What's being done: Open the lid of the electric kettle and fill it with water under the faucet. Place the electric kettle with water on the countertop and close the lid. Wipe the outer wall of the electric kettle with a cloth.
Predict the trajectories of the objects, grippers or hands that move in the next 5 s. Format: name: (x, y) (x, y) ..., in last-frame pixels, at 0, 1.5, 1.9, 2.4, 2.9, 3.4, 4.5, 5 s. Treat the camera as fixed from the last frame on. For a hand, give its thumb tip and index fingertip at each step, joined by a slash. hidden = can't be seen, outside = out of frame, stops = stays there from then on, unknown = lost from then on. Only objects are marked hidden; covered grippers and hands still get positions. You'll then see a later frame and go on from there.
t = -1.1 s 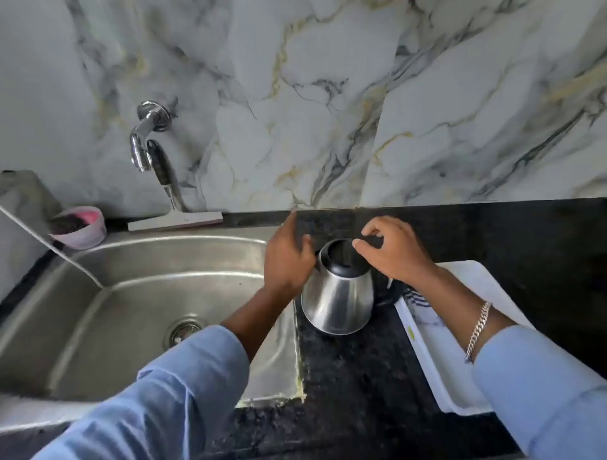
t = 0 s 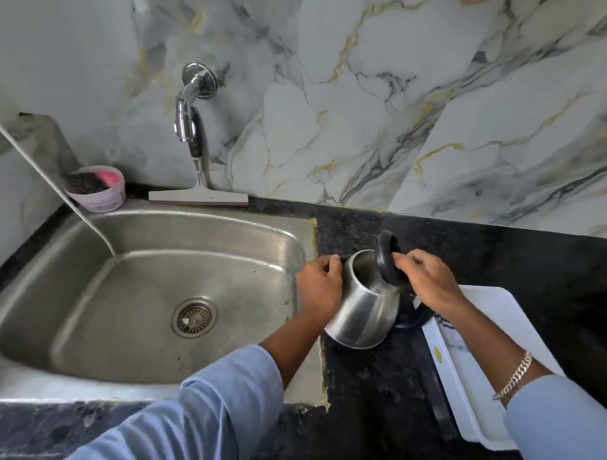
stainless steel electric kettle with black lid: (366, 302) (193, 199) (201, 191) (205, 191) (260, 222) (372, 300) (394, 318) (388, 299)
navy and white checked cloth: (446, 328) (446, 328) (446, 328) (446, 328) (446, 328) (446, 328) (499, 310) (388, 321)
left hand: (333, 255)/(343, 272) (177, 128)/(192, 132) (178, 126)/(190, 131) (190, 121)/(180, 130) (249, 181)/(250, 173) (359, 261)/(367, 248) (416, 268)/(402, 257) (408, 269)/(416, 279)
right hand: (393, 253)/(399, 272) (226, 147)/(232, 164) (234, 141)/(242, 162) (233, 137)/(247, 163) (299, 169)/(304, 198) (419, 250)/(432, 280) (504, 328)/(506, 318) (359, 331)/(366, 308)

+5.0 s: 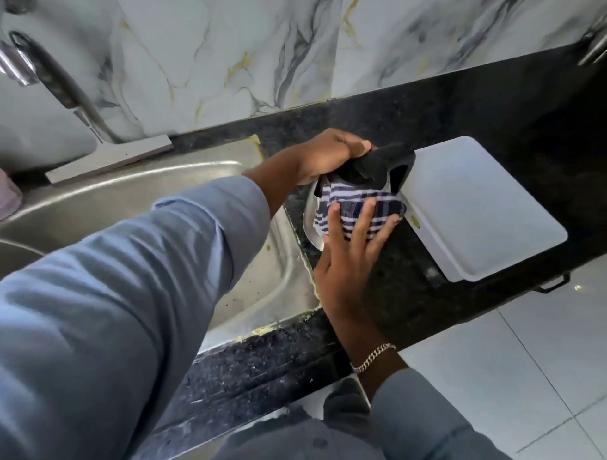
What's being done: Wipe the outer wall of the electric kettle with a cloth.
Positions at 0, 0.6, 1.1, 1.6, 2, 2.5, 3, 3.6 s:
stainless steel electric kettle with black lid: (353, 188) (352, 198) (351, 197) (359, 199) (347, 196) (345, 205) (361, 211) (370, 203)
navy and white checked cloth: (357, 209) (352, 239) (371, 219) (323, 235) (318, 223) (325, 152) (304, 186) (449, 184)
left hand: (363, 148)/(374, 155) (365, 142)/(373, 151) (362, 141)/(371, 150) (350, 147)/(351, 147) (341, 234)/(303, 202) (309, 155)/(319, 141) (295, 193)/(300, 174) (462, 176)/(453, 167)
right hand: (332, 231)/(332, 205) (329, 247)/(376, 220) (363, 226)/(400, 204) (303, 259)/(349, 245) (390, 174)/(379, 162) (357, 144)/(344, 154) (362, 143)/(352, 137) (459, 179)/(461, 157)

